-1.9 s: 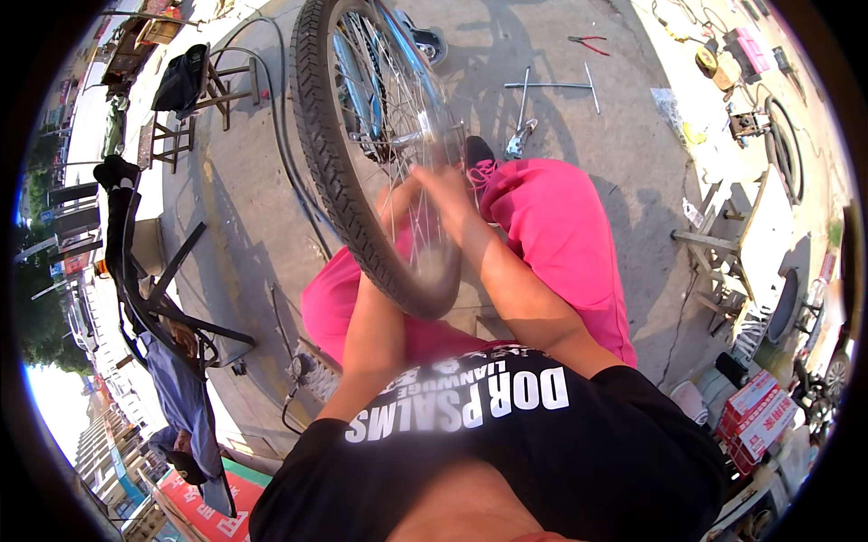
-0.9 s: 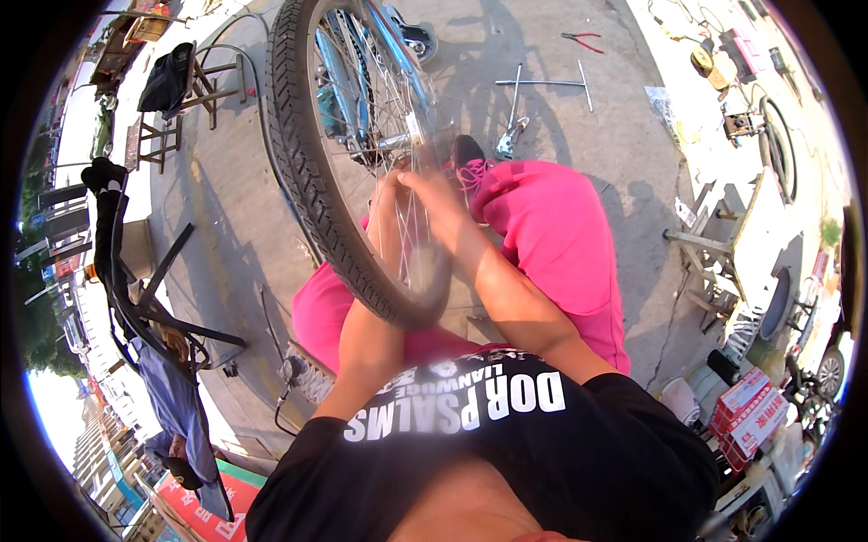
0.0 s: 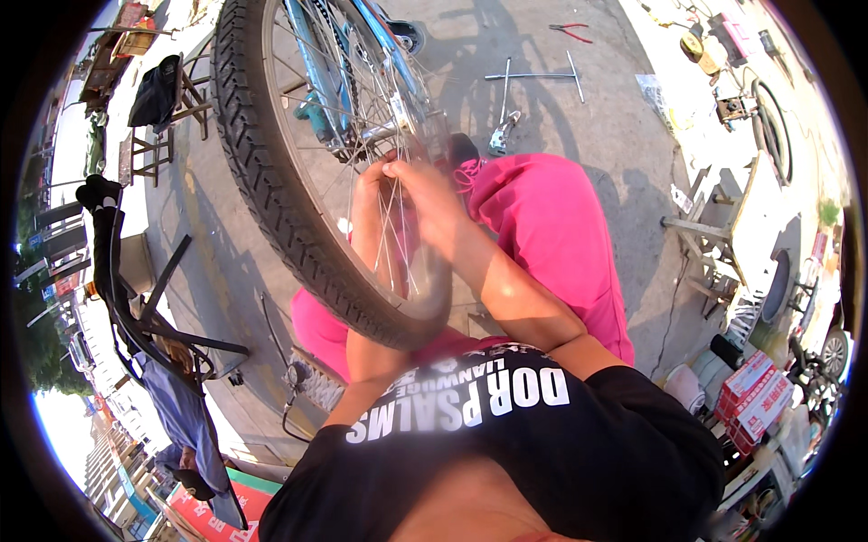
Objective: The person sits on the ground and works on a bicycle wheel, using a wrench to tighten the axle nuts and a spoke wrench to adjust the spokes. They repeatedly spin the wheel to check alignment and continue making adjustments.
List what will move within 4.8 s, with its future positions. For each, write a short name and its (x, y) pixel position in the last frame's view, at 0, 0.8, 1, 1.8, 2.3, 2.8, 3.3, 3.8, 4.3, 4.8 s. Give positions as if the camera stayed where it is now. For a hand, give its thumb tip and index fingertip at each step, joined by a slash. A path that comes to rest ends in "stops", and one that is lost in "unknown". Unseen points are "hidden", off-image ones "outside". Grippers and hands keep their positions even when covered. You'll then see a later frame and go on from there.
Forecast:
bicycle rear wheel with black tire: (346, 152) (344, 146) (348, 147) (354, 160) (363, 159) (374, 160) (377, 160) (375, 160) (395, 150) (437, 92)
left hand: (391, 159)/(402, 147) (386, 154)/(397, 147) (393, 156)/(403, 145) (400, 174)/(409, 152) (397, 173)/(407, 151) (398, 175)/(410, 155) (397, 169)/(410, 154) (392, 171)/(407, 161) (397, 152)/(410, 150) (411, 140)/(418, 139)
right hand: (393, 169)/(388, 170) (389, 160)/(383, 161) (396, 158)/(387, 164) (441, 123)/(438, 96) (433, 108)/(430, 99) (435, 109)/(435, 100) (438, 111)/(443, 101) (439, 109)/(440, 98) (437, 109)/(440, 97) (457, 93)/(461, 84)

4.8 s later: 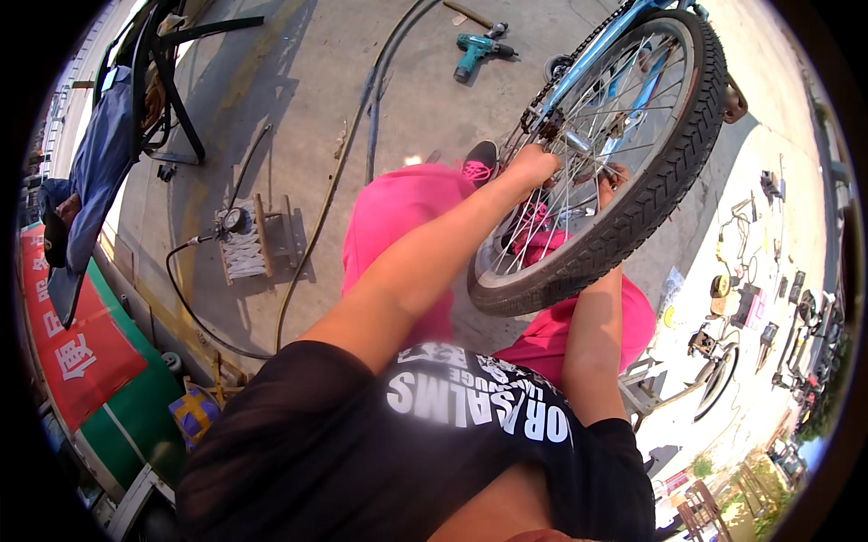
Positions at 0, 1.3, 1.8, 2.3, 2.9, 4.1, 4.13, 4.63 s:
bicycle rear wheel with black tire: (597, 157) (556, 167) (569, 170) (564, 158) (596, 157) stops
left hand: (558, 164)/(556, 167) (547, 155)/(545, 160) (547, 157)/(546, 161) (557, 151)/(550, 163) (553, 152)/(540, 159) (523, 115)/(523, 114) (523, 115)/(523, 115) (516, 120)/(514, 123)
right hand: (600, 169)/(606, 167) (597, 179)/(593, 164) (591, 177)/(599, 160) (551, 189)/(540, 180) (544, 187)/(541, 181) (537, 190)/(539, 187) (537, 190)/(540, 186) (531, 194)/(539, 179)

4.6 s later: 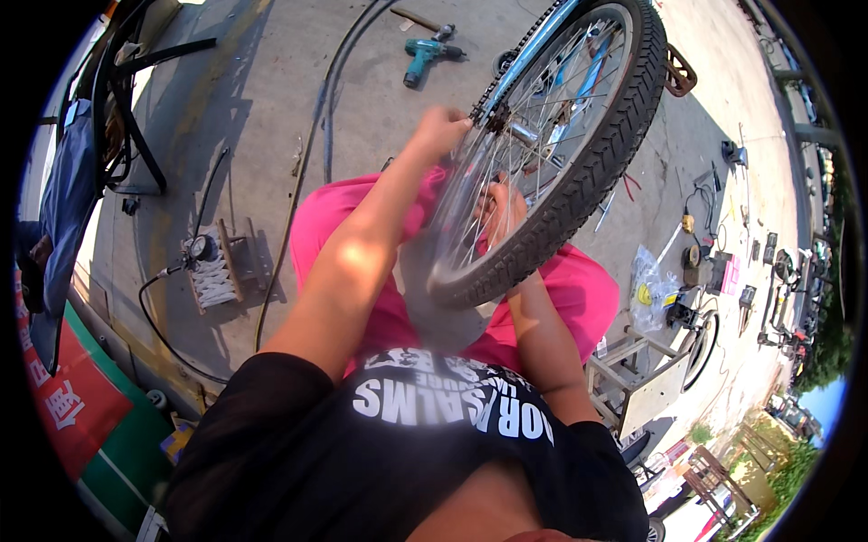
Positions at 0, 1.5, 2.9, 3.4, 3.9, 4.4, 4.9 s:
bicycle rear wheel with black tire: (545, 146) (548, 148) (555, 149) (559, 156) (560, 158) (555, 161) (550, 160)
left hand: (467, 119)/(465, 123) (490, 143)/(487, 135) (479, 130)/(476, 111) (475, 125)/(478, 111) (480, 120)/(478, 108) (472, 123)/(467, 108) (470, 120)/(466, 109)

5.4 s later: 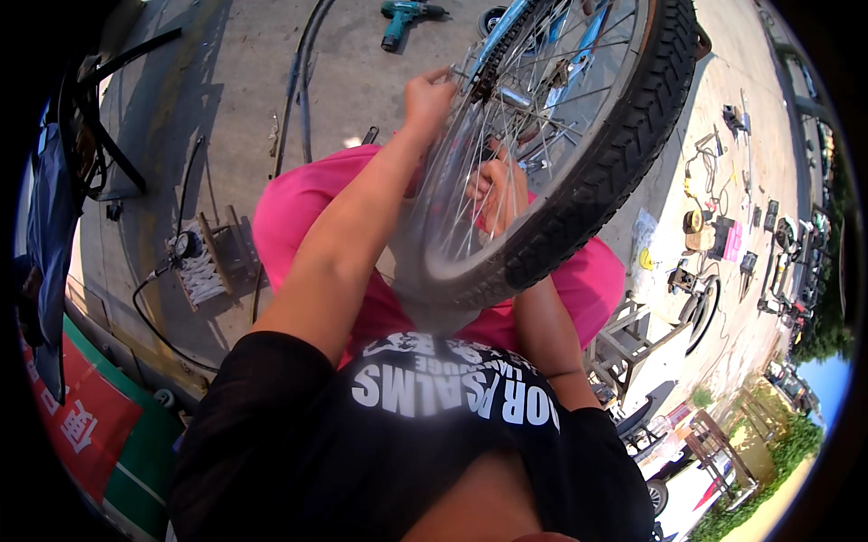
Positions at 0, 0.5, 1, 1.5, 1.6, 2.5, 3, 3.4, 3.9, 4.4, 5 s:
bicycle rear wheel with black tire: (548, 131) (541, 134) (537, 137) (542, 143) (544, 144) (548, 124) (550, 128) (541, 123) (540, 127) (533, 124) (526, 119)
left hand: (454, 84)/(448, 72) (452, 86)/(446, 73) (449, 89)/(448, 76) (452, 79)/(449, 82) (454, 79)/(453, 85) (445, 85)/(466, 63) (448, 59)/(467, 62) (459, 54)/(468, 72) (448, 80)/(456, 85) (455, 82)/(460, 86) (458, 79)/(460, 63)
right hand: (498, 156)/(492, 143) (486, 162)/(491, 142) (498, 153)/(488, 138) (482, 167)/(494, 144) (483, 169)/(496, 144) (489, 165)/(493, 145) (492, 156)/(495, 159) (487, 162)/(486, 149) (484, 169)/(488, 147) (489, 157)/(490, 150) (490, 147)/(483, 139)

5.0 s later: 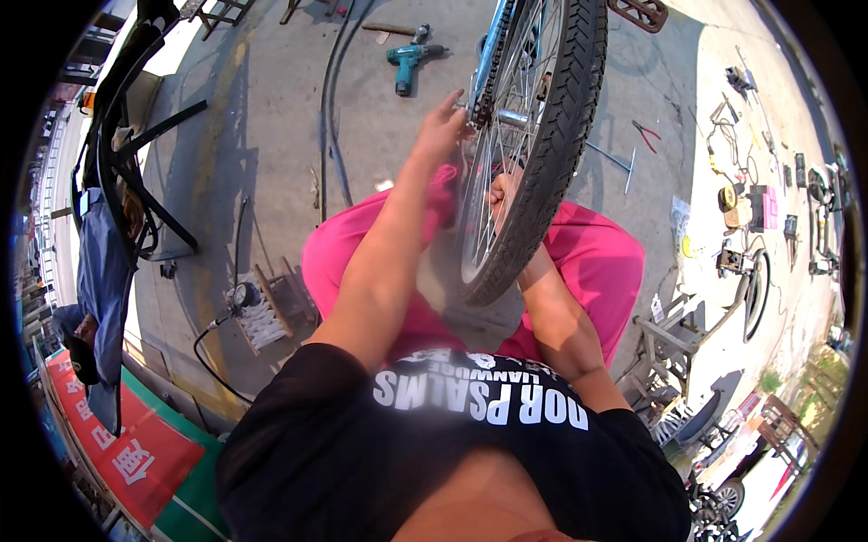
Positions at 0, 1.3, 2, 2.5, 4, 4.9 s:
bicycle rear wheel with black tire: (529, 133) (488, 129) (530, 121) (530, 124) (494, 122) (410, 104)
left hand: (462, 111)/(461, 96) (451, 104)/(457, 97) (455, 112)/(460, 93) (450, 103)/(452, 86) (439, 84)/(444, 93) (419, 96)/(425, 106)
right hand: (501, 165)/(492, 160) (485, 166)/(478, 156) (492, 172)/(494, 158) (489, 170)/(494, 150) (590, 137)/(582, 134) (541, 138)/(529, 120)

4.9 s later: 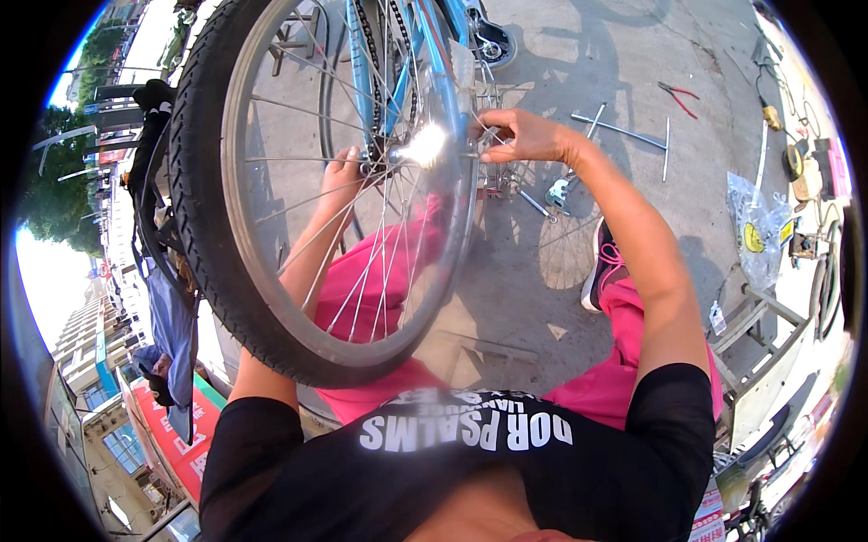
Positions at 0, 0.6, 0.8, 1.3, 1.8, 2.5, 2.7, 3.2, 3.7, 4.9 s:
bicycle rear wheel with black tire: (332, 169) (316, 178) (311, 180) (312, 175) (317, 176) (311, 175) (308, 176) (313, 179) (314, 176) (317, 173)
right hand: (486, 159)/(474, 138) (474, 167)/(479, 146) (473, 166)/(482, 145) (457, 166)/(477, 146) (456, 160)/(475, 142) (456, 164)/(467, 140) (451, 162)/(472, 142) (453, 161)/(468, 140) (452, 165)/(472, 142) (504, 144)/(507, 123)

